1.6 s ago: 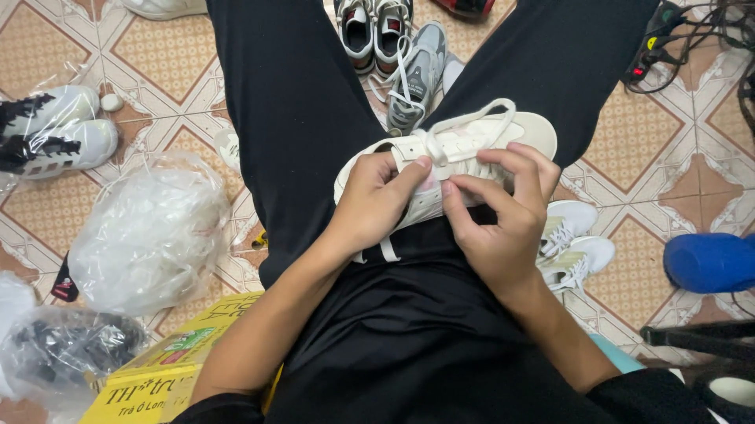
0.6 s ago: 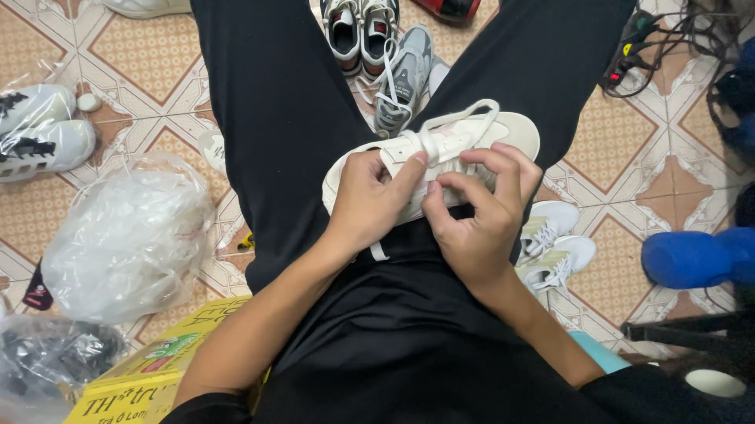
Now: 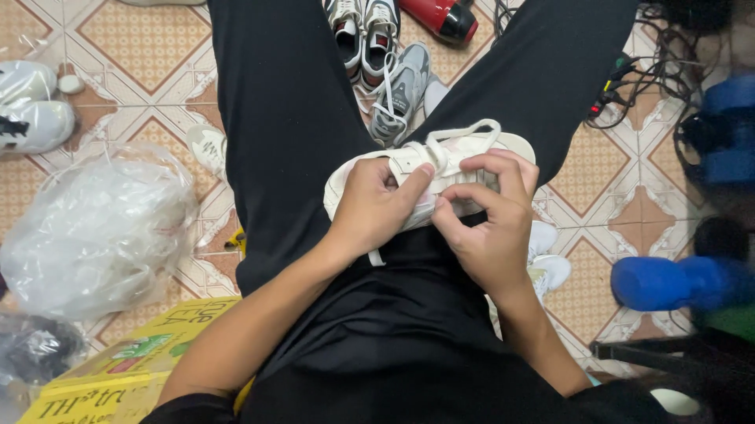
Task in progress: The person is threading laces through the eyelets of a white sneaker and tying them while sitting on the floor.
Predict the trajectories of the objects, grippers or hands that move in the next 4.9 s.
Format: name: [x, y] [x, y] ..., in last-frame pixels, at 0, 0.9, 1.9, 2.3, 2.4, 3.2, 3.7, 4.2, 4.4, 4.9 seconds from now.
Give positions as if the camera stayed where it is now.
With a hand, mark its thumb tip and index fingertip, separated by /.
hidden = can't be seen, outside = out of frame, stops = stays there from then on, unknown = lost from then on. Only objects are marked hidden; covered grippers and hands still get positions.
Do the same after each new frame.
white shoelace: [448, 151] [444, 150] [447, 149] [445, 149] [444, 147] [443, 153] [451, 170] [448, 171] [452, 171] [457, 165]
left hand: [422, 168]/[421, 193] [422, 165]/[415, 195] [425, 168]/[411, 201] stops
right hand: [438, 194]/[442, 198] [441, 188]/[447, 201] [438, 199]/[448, 199] [439, 198]/[448, 203] [437, 199]/[446, 201] [443, 214]/[454, 215] [433, 246]/[439, 242] [431, 222]/[436, 220] [427, 215]/[437, 214] [423, 209]/[436, 207]

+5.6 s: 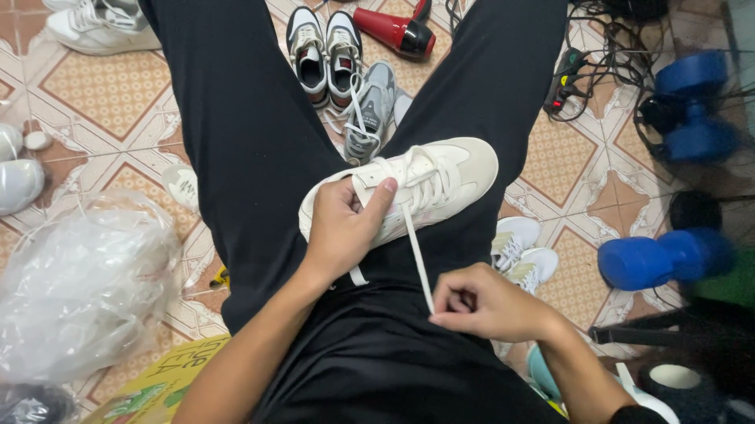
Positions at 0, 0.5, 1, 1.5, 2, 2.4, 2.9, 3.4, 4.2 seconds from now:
white sneaker with pink stripes: [400, 191] [399, 196] [403, 197] [411, 203] [419, 200] [422, 200] [422, 200] [425, 203] [411, 200]
left hand: [390, 183]/[386, 213] [391, 184]/[381, 217] [375, 180]/[353, 205] [420, 186]/[409, 179] [404, 174]/[408, 173] [396, 209]/[410, 192] [404, 241]/[406, 226] [419, 224]/[445, 184] [400, 216]/[414, 185]
right hand: [439, 318]/[445, 317] [420, 255]/[415, 235] [409, 246]/[410, 249] [407, 250]/[407, 252] [406, 250]/[409, 254] [406, 249]/[411, 255] [403, 252]/[407, 256] [403, 252]/[407, 257] [405, 290]/[408, 284]

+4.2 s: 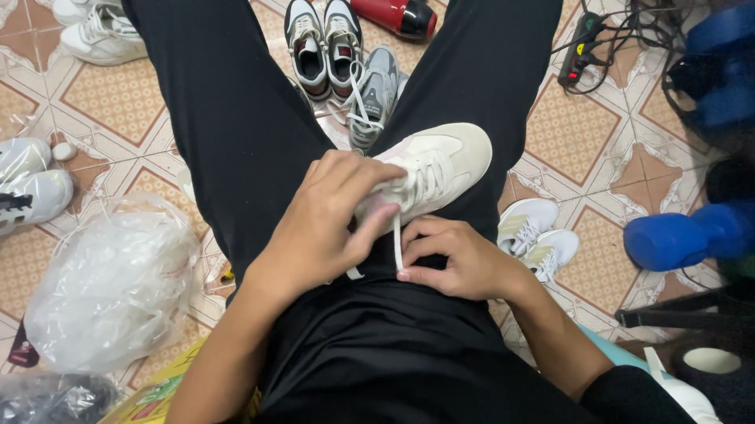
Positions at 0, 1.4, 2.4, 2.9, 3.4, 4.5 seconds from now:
white shoelace: [399, 212] [410, 221] [420, 221] [433, 204] [440, 208] [418, 191]
left hand: [387, 203]/[397, 170] [357, 177]/[370, 167] [348, 162]/[336, 158] [380, 220]/[368, 201] [379, 223]/[370, 207] [374, 219]/[374, 203]
right hand: [405, 277]/[408, 271] [512, 378]/[515, 365] [567, 352]/[555, 351] [727, 291]/[698, 273] [739, 297]/outside [395, 210]/[409, 216]

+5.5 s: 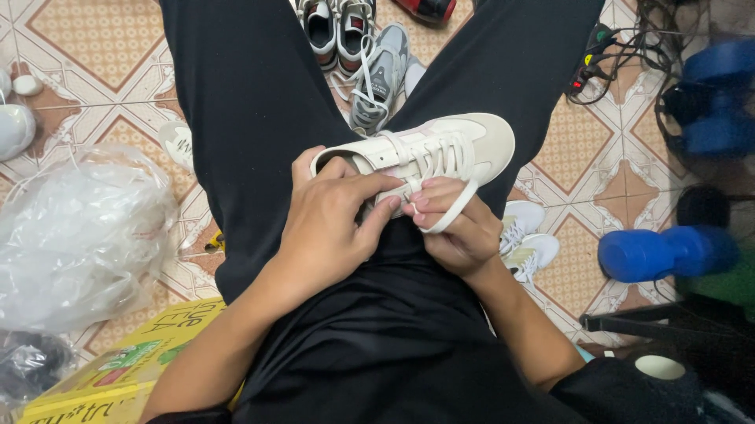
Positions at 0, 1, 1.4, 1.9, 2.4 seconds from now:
white sneaker with pink stripes: [412, 163] [417, 167] [416, 176] stops
white shoelace: [439, 183] [436, 182] [429, 190] [424, 199] [416, 205]
left hand: [394, 202]/[397, 186] [377, 198]/[394, 196] [361, 190]/[376, 177] [347, 163]/[353, 161] [288, 125]/[299, 143]
right hand: [408, 211]/[416, 217] [411, 212]/[417, 206] [411, 227]/[421, 221] [410, 235]/[424, 236] [412, 239]/[428, 241]

